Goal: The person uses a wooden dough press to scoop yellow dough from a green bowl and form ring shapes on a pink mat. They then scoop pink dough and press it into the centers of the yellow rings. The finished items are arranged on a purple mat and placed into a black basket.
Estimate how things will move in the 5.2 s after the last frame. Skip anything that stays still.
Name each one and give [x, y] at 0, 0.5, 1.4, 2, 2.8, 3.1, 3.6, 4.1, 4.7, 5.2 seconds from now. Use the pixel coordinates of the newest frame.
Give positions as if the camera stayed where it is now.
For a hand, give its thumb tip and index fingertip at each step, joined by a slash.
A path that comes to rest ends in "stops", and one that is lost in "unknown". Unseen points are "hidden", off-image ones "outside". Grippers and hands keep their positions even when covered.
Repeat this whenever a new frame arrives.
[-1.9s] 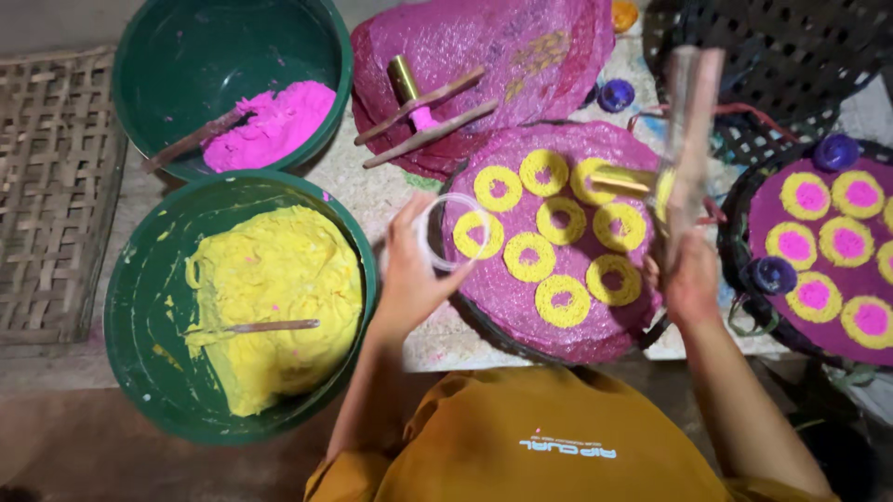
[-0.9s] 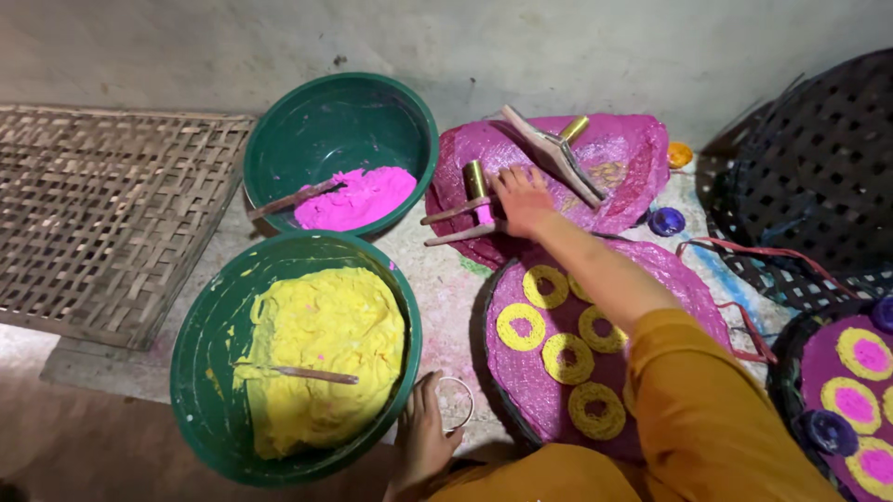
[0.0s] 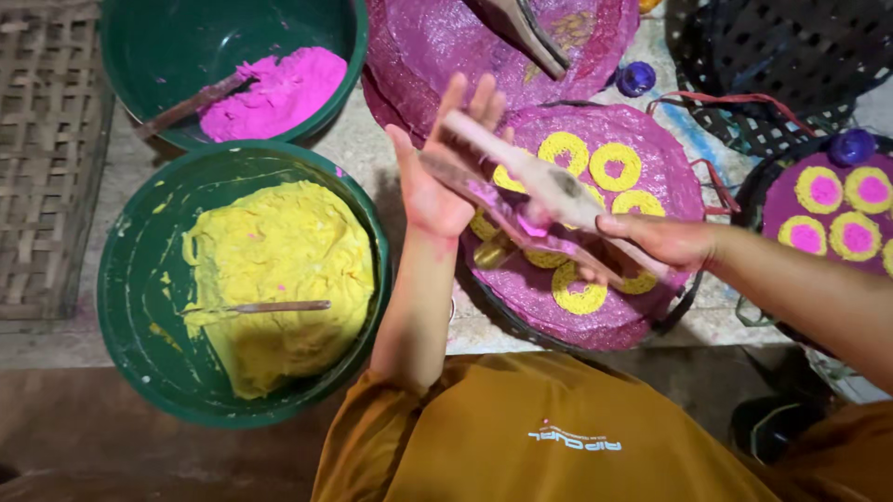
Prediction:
wooden press with brass nozzle (pink dough): [544, 202] [530, 183] [591, 205] [603, 218] [644, 245] [710, 240] [717, 246] [672, 176] [640, 153] [602, 392]
left hand: [394, 139]/[460, 96] [411, 119]/[438, 130] [489, 138]/[505, 145] [502, 137]/[520, 146] [557, 159]/[572, 175] [615, 140]/[627, 153] [632, 154]/[640, 170] [593, 85]/[599, 100] [552, 58]/[575, 78] [680, 358]/[666, 359]
right hand: [604, 209]/[580, 253] [560, 202]/[565, 232] [628, 224]/[628, 263] [638, 240]/[619, 273] [679, 274]/[671, 305] [747, 271]/[729, 316] [743, 269]/[733, 294] [701, 204]/[686, 213] [663, 178]/[655, 197] [738, 389]/[740, 280]

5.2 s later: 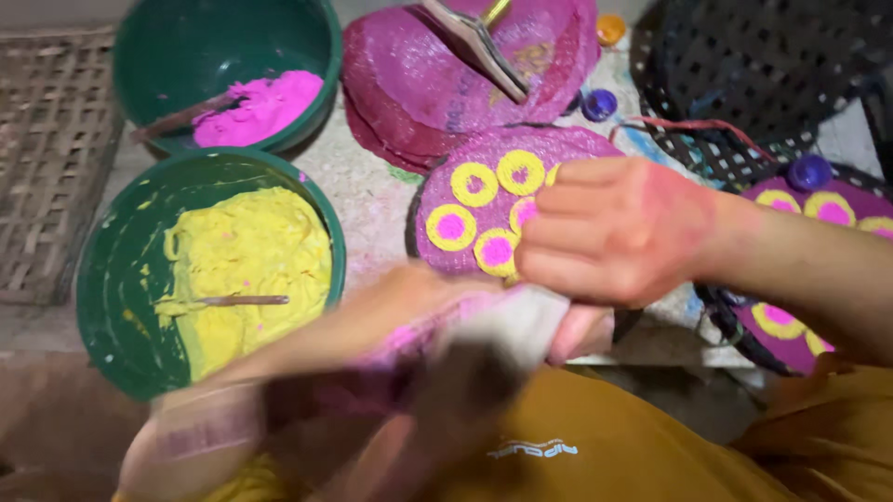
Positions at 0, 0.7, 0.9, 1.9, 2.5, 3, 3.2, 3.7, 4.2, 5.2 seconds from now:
wooden press with brass nozzle (pink dough): [419, 356] [80, 417] [37, 347] [77, 97] [86, 99] [12, 150] [15, 206] [10, 276] outside [51, 277]
wooden spatula with pink dough: [186, 117] [186, 117] [186, 117] [241, 92] [226, 111] [217, 107] [160, 125] [126, 193] [110, 214] [158, 212]
left hand: [500, 334]/[499, 339] [112, 454]/[147, 428] [51, 383]/[82, 359] [108, 107]/[120, 107] [109, 103]/[117, 95] [37, 142]/[13, 120] [54, 200]/[15, 170] [37, 270]/outside outside [66, 275]/[14, 249]
right hand: [540, 361]/[538, 261] [235, 290]/[218, 282] outside [209, 94]/[213, 92] [181, 118]/[179, 112] [121, 101]/[131, 107] [28, 145]/[34, 131] outside/[4, 206] [52, 249]/outside [83, 249]/[66, 236]

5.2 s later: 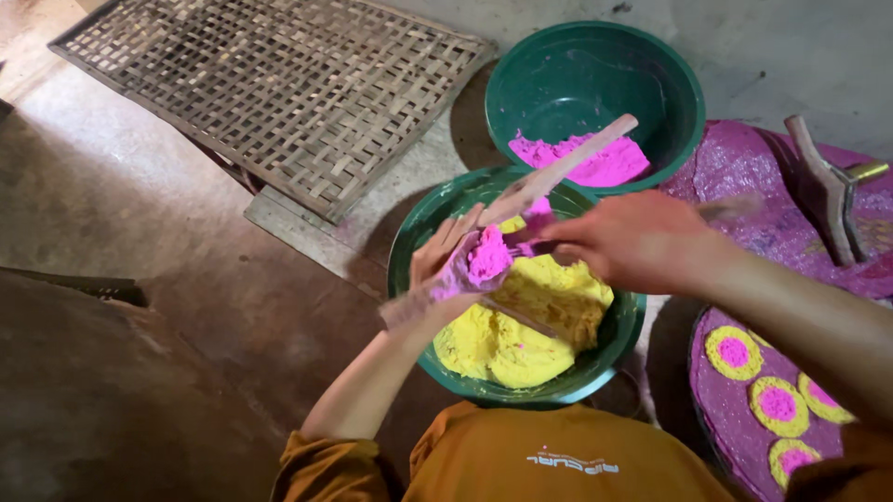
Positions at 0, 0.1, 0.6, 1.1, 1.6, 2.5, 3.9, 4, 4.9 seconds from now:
wooden press with brass nozzle (pink dough): [484, 255] [483, 267] [477, 271] [472, 264] [449, 233] [373, 190] outside outside outside
wooden spatula with pink dough: [558, 240] [622, 262] [629, 273] [616, 281] [496, 234] [593, 141] [594, 174] stops
round pink mat with dough rings: [781, 393] [781, 393] [781, 393] [781, 393] [781, 393] [781, 393] [831, 429] [797, 418] [836, 442]
black tray lined with pink mats: [777, 397] [777, 397] [777, 397] [777, 397] [777, 397] [777, 397] [821, 435] [792, 426] [839, 446]
left hand: [492, 259]/[478, 223] [509, 287]/[506, 250] [497, 294]/[489, 253] [487, 286]/[478, 233] [461, 221]/[445, 195] [405, 221]/[403, 211] [824, 365]/[837, 333] [778, 305]/[770, 281] [723, 405]/[701, 353]
right hand: [573, 265]/[547, 242] [544, 287]/[529, 269] [543, 301]/[530, 282] [532, 294]/[517, 265] [525, 271]/[501, 228] [605, 153]/[607, 140] outside outside outside

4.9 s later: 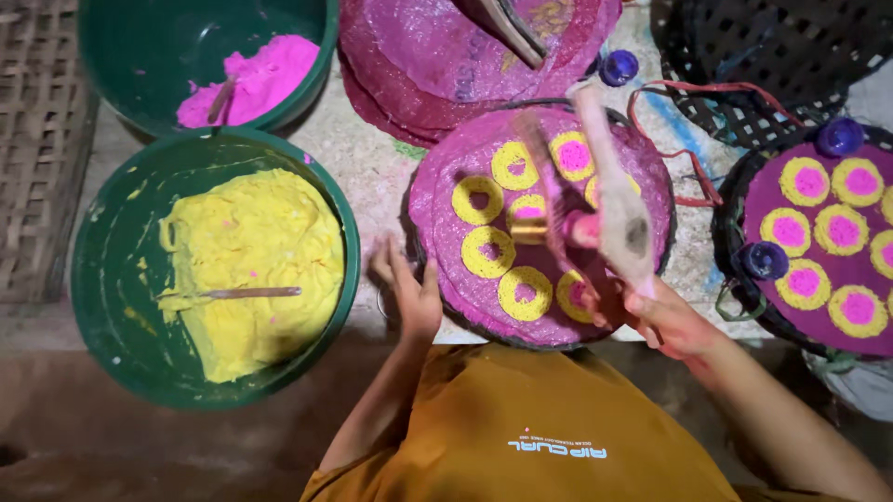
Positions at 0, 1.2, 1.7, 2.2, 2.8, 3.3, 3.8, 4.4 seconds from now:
wooden press with brass nozzle (pink dough): [607, 230] [558, 238] [513, 222] [519, 185] [491, 163] [543, 118] [509, 117] [370, 121]
round pink mat with dough rings: [537, 226] [520, 211] stops
black tray lined with pink mats: [540, 229] [521, 211] stops
left hand: [439, 259]/[402, 225] [456, 150]/[477, 151] [405, 144]/[423, 145] [384, 103]/[407, 103] [379, 89]/[399, 93] [426, 32]/[446, 39] [395, 24]/[425, 28] [331, 267]/[345, 250]
right hand: [630, 299]/[590, 257] [601, 265]/[579, 297] [553, 243]/[545, 274] [552, 203]/[532, 230] [520, 177]/[521, 199] [575, 134]/[579, 180] [539, 127]/[534, 156] [362, 149]/[359, 166]

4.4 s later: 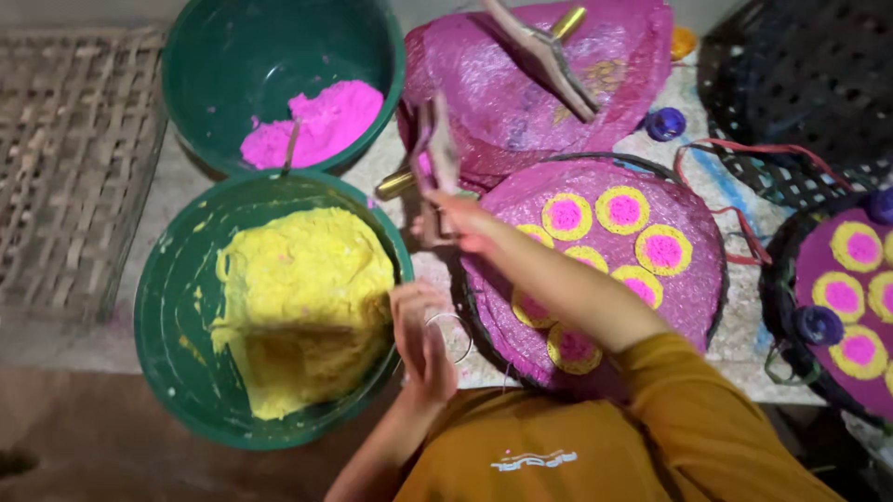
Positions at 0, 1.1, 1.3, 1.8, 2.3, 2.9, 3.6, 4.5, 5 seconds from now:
round pink mat with dough rings: [593, 273] [594, 275] [590, 282] [610, 268] [625, 238] [625, 238] [625, 238] [625, 238] [632, 249]
black tray lined with pink mats: [593, 276] [604, 277] [604, 286] [647, 255] stops
black woven basket tray: [816, 77] [816, 77] [816, 77] [816, 77] outside outside outside outside outside
left hand: [433, 320]/[443, 303] [518, 215]/[519, 194] [519, 225]/[518, 199] [646, 187]/[650, 159] [805, 56]/[790, 21] outside [858, 247]/[827, 222] [843, 272]/[830, 247] [544, 260]/[534, 246]
right hand: [429, 192]/[423, 207] [722, 334]/[735, 318] [719, 336]/[730, 318] outside outside outside outside outside [762, 223]/[770, 207]

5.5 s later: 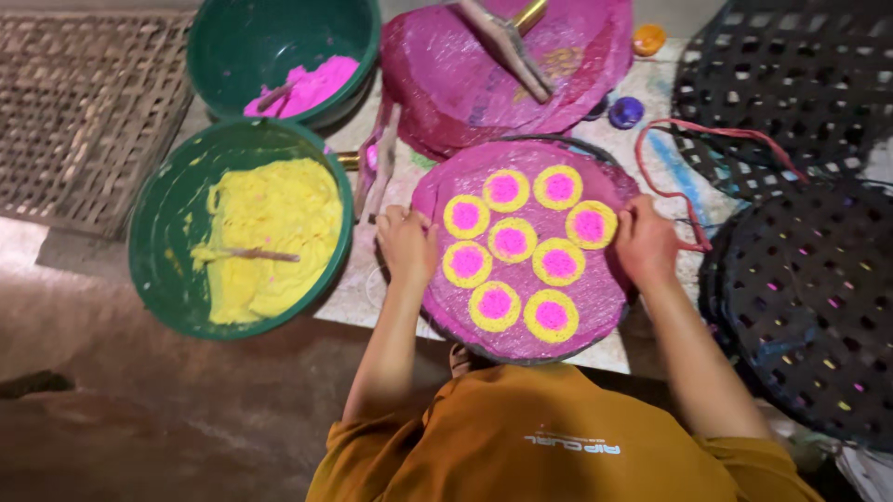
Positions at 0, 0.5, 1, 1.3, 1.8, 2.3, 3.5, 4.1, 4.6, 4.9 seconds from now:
round pink mat with dough rings: [519, 245] [687, 238] [876, 331] [881, 322] [873, 317] stops
small blue plastic cup: [625, 113] [625, 113] [625, 113] [625, 113] [625, 118] hidden hidden hidden [847, 188] [800, 353]
small dark blue plastic cup: [597, 107] [597, 107] [597, 107] [597, 107] [595, 113] [594, 119] [594, 138] [645, 105] [867, 188] outside
small orange plastic cup: [647, 40] [647, 40] [647, 40] [647, 40] [647, 40] [647, 40] [639, 91] hidden hidden hidden
left hand: [436, 228]/[426, 226] [620, 168]/[609, 163] [830, 230]/[819, 219] [781, 219]/[776, 201] [508, 235]/[502, 225] [491, 218]/[490, 207] [528, 254]/[527, 234] [502, 262]/[509, 244] [585, 260]/[587, 244] [639, 279]/[644, 263]
right hand: [621, 211]/[630, 209] outside/[892, 243] outside outside [623, 133]/[634, 99] [591, 106]/[616, 75] [625, 94]/[647, 68] [627, 130]/[653, 99] [829, 205]/[892, 176] [813, 372]/[834, 320]

